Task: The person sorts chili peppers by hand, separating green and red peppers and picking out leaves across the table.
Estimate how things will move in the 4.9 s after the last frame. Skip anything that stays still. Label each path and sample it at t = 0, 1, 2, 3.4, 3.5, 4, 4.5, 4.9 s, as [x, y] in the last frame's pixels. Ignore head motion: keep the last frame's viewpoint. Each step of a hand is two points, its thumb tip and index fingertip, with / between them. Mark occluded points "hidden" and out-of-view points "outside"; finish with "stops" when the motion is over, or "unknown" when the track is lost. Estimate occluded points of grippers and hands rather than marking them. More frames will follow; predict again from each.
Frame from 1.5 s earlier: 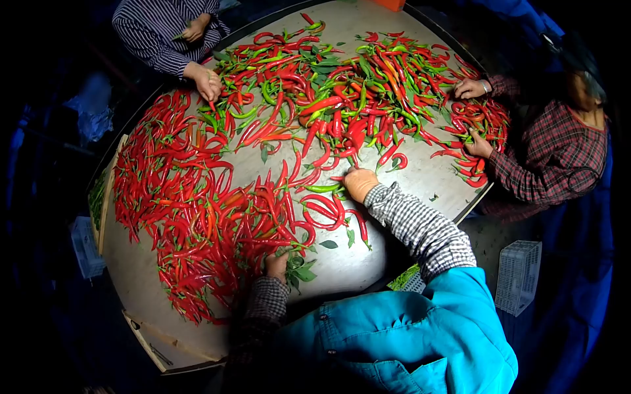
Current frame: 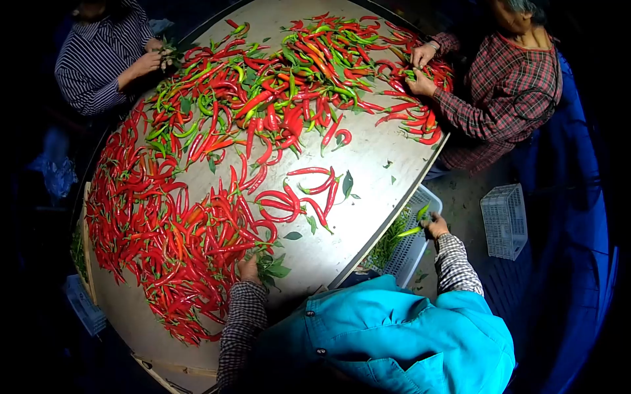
bunch of green leaves: [271, 268] [272, 269] [309, 278] [241, 272] [242, 270] stops
straight red chili pepper: hidden [337, 134] [270, 188] hidden hidden hidden hidden hidden
small curved green chili pepper: hidden hidden hidden hidden hidden [303, 168] [299, 170] [308, 152]
left hand: [260, 251]/[256, 249] [257, 252]/[256, 251] [309, 269]/[309, 268] [224, 262]/[223, 263] stops
right hand: [423, 220]/[430, 214] [353, 136]/[354, 128] [281, 214]/[287, 180] [254, 183]/[245, 175] [268, 141]/[265, 125] [279, 221]/[267, 199] [304, 176]/[305, 166] [313, 157]/[311, 154]

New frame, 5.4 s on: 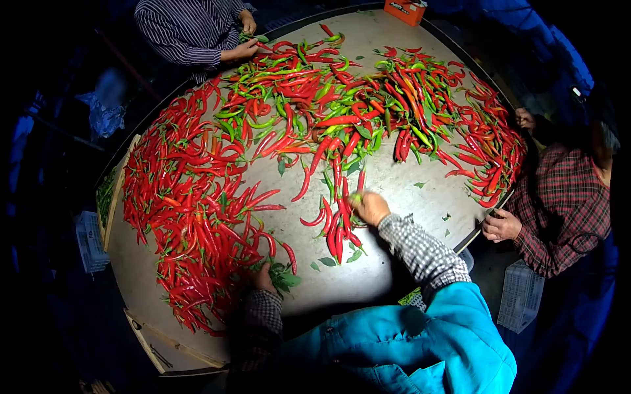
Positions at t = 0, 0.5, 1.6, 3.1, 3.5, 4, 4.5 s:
small curved green chili pepper: [355, 199] hidden [297, 222] stops
handful of green chili peppers: hidden hidden hidden [387, 155] [401, 199] [362, 184] [363, 169]
right hand: [354, 199]/[356, 194] [346, 138]/[340, 121] [347, 152]/[356, 141] [380, 163]/[376, 155] [396, 203]/[392, 192] [363, 202]/[372, 182] [363, 187]/[369, 172]

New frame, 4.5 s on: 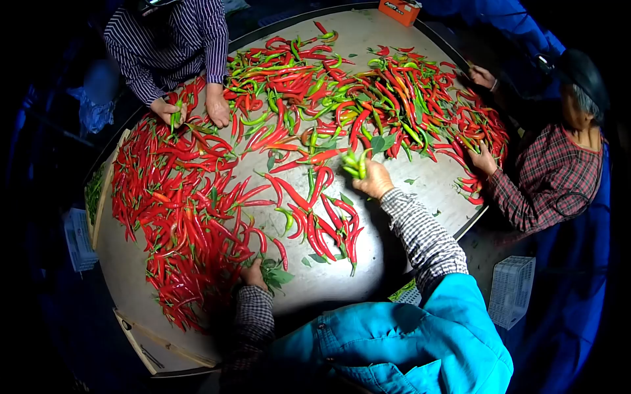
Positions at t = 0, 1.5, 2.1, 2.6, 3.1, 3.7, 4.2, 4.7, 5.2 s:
handful of green chili peppers: [354, 164] [363, 202] [442, 244] [421, 278] hidden hidden hidden hidden hidden
curved red chili pepper: hidden [375, 186] [375, 186] [375, 186] [376, 184] [336, 216] [339, 221] hidden hidden
handful of green chili peppers: hidden hidden hidden hidden hidden hidden hidden [310, 174] [344, 180]
right hand: [355, 182]/[361, 167] [371, 218]/[373, 203] [442, 247]/[440, 233] [447, 276]/[447, 278] [385, 201]/[392, 194] [336, 232]/[343, 214] [281, 218]/[283, 206] [307, 171]/[310, 165] [334, 173]/[339, 169]

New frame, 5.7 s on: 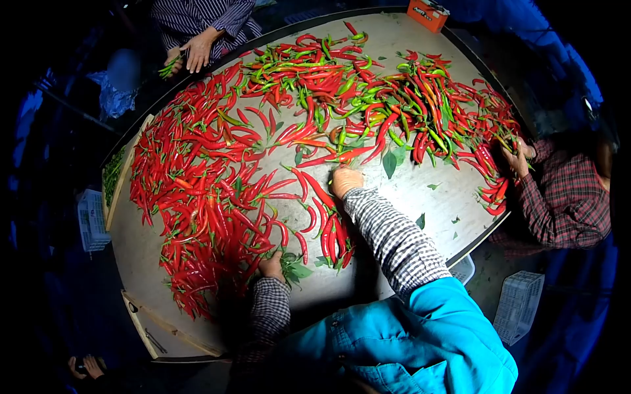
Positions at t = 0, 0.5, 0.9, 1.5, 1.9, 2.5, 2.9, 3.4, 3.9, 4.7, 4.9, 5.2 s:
handful of green chili peppers: [338, 172] [354, 169] [354, 203] [340, 193] [357, 168] [339, 138] [342, 149] [320, 132] [330, 132] [306, 132] [302, 162] [305, 139]
right hand: [335, 181]/[338, 176] [350, 157]/[351, 151] [350, 198]/[343, 177] [338, 197]/[342, 185] [348, 165]/[347, 154] [348, 143]/[346, 134] [351, 153]/[352, 149] [323, 141]/[322, 124] [320, 131]/[322, 129] [304, 135]/[310, 128] [299, 166]/[296, 159] [296, 142]/[294, 135]

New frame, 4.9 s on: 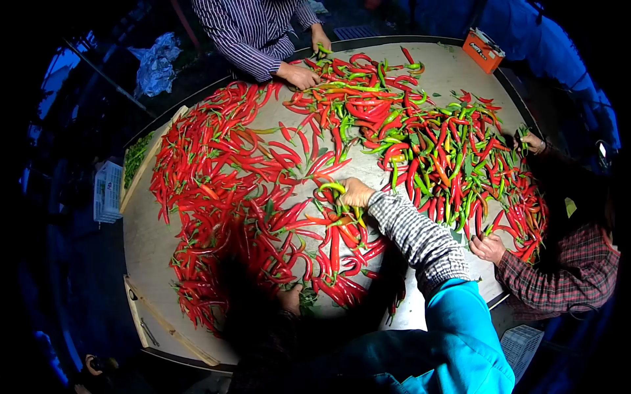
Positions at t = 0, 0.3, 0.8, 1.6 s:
handful of green chili peppers: [341, 198] [350, 176] [344, 133] [375, 231]
right hand: [338, 203]/[336, 194] [340, 178]/[339, 168] [347, 155]/[350, 148] [364, 222]/[362, 217]

